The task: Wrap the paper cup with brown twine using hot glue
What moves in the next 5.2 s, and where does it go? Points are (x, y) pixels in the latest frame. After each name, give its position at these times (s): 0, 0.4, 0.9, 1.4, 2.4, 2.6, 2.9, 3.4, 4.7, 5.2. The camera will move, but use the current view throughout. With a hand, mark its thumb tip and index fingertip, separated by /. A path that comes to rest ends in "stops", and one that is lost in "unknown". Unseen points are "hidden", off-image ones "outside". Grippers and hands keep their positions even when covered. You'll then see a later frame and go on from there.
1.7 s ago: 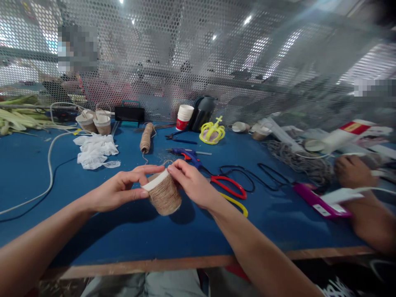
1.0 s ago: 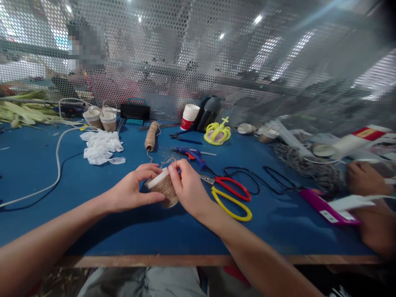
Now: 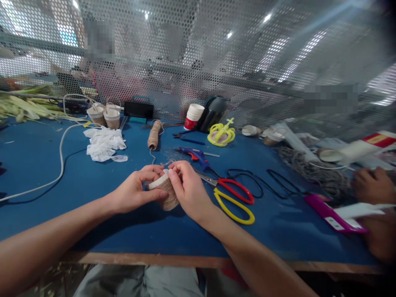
twine-wrapped paper cup: (166, 191) (164, 191) (166, 192) (176, 190) (166, 176) (165, 177) (163, 178) stops
blue hot glue gun: (196, 154) (196, 154) (196, 154) (196, 154) (204, 169) (202, 174) (199, 179) stops
left hand: (167, 194)/(166, 190) (167, 191)/(164, 190) (164, 188)/(157, 192) (165, 195)/(161, 196) (157, 178)/(153, 180) (157, 178)/(153, 180) (158, 180)/(153, 182) stops
right hand: (172, 170)/(171, 174) (169, 173)/(169, 177) (164, 174)/(160, 171) (181, 142)/(181, 148) (192, 178)/(197, 186) (191, 184)/(202, 198) (190, 188)/(189, 191) (191, 187)/(185, 185) (191, 188)/(187, 185) (192, 189)/(188, 189)

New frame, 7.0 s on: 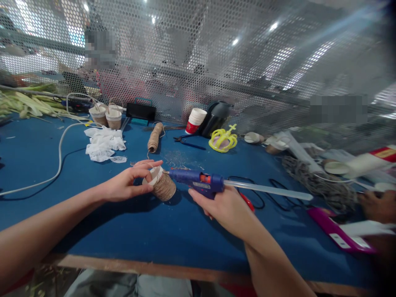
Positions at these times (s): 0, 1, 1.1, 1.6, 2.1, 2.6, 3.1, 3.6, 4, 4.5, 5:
blue hot glue gun: (201, 181) (202, 178) (202, 179) (202, 179) (203, 180) (204, 182) (204, 182) (204, 183) (203, 185) (197, 190) (204, 183)
right hand: (191, 190)/(199, 202) (191, 188)/(204, 203) (192, 189)/(204, 203) (191, 190)/(203, 202) (192, 191)/(202, 204) (193, 192)/(203, 205) (193, 193)/(204, 207) (193, 194)/(201, 205) (193, 195)/(201, 207) (189, 202)/(192, 207) (192, 194)/(202, 205)

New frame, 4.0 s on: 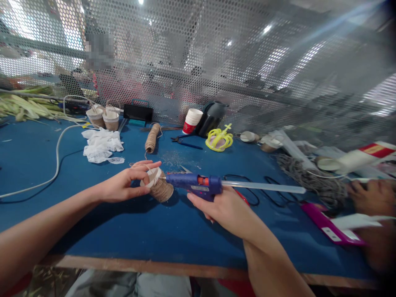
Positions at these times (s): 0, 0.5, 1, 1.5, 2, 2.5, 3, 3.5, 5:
twine-wrapped paper cup: (160, 186) (159, 185) (160, 185) (160, 185) (158, 184) (158, 183) (159, 193) (163, 194) (166, 194)
blue hot glue gun: (198, 183) (193, 188) (200, 181) (196, 176) (206, 153) (189, 156) (192, 158) stops
left hand: (151, 190)/(144, 192) (151, 190)/(144, 192) (151, 190)/(144, 193) (151, 189)/(143, 192) (149, 187)/(144, 189) (149, 186)/(142, 188) (151, 193)/(151, 191) (151, 194)/(145, 195) (150, 198)/(149, 196)
right hand: (189, 194)/(197, 205) (186, 200)/(188, 205) (189, 192)/(198, 203) (186, 187)/(195, 195) (198, 161)/(200, 165) (189, 153)/(190, 152) (146, 172)/(149, 174) (172, 166)/(173, 168) (174, 168)/(176, 177)

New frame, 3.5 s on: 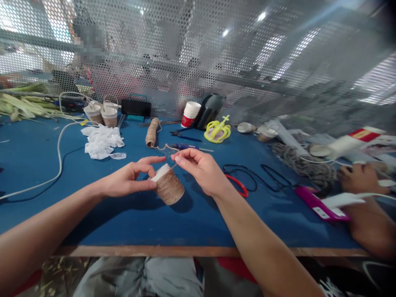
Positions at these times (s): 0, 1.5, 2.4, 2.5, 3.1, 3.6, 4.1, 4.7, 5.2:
twine-wrapped paper cup: (168, 185) (171, 185) (167, 184) (167, 184) (162, 187) (160, 188) (167, 193) (191, 239) (167, 179)
left hand: (157, 185)/(151, 186) (156, 189)/(155, 187) (165, 188)/(156, 189) (165, 188)/(156, 189) (164, 185)/(159, 184) (161, 181)/(156, 185) (164, 192)/(160, 195) (171, 236)/(169, 234) (160, 181)/(155, 185)
right hand: (175, 158)/(176, 160) (177, 160)/(179, 168) (169, 167)/(172, 173) (169, 167)/(172, 172) (165, 170)/(168, 175) (164, 171)/(167, 177) (172, 164)/(174, 167) (155, 180)/(157, 184) (191, 149)/(192, 147)

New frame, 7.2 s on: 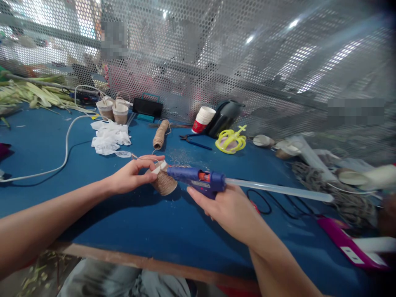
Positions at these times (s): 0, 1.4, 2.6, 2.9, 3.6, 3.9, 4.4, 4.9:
blue hot glue gun: (200, 179) (204, 178) (207, 176) (208, 174) (208, 176) (207, 178) (208, 178) (209, 175)
right hand: (192, 190)/(191, 195) (195, 187)/(199, 203) (196, 186)/(198, 198) (197, 185)/(206, 202) (197, 186)/(208, 203) (197, 187)/(204, 202) (196, 188)/(204, 203) (196, 185)/(212, 202)

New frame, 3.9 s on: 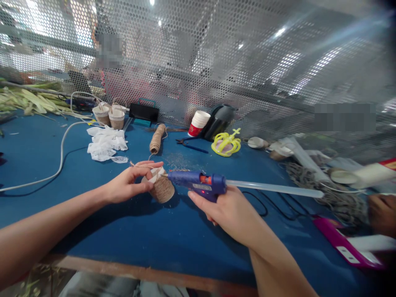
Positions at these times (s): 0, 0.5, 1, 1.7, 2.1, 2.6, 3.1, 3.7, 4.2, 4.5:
blue hot glue gun: (202, 182) (202, 183) (203, 179) (204, 179) (203, 180) (197, 189) (204, 178) (204, 180) (198, 188) (197, 188)
right hand: (192, 192)/(199, 206) (191, 192)/(199, 207) (191, 190)/(207, 206) (192, 189)/(206, 205) (192, 191)/(206, 208) (188, 200)/(198, 214) (192, 188)/(208, 203) (192, 191)/(208, 208) (189, 199)/(197, 213) (189, 199)/(195, 211)

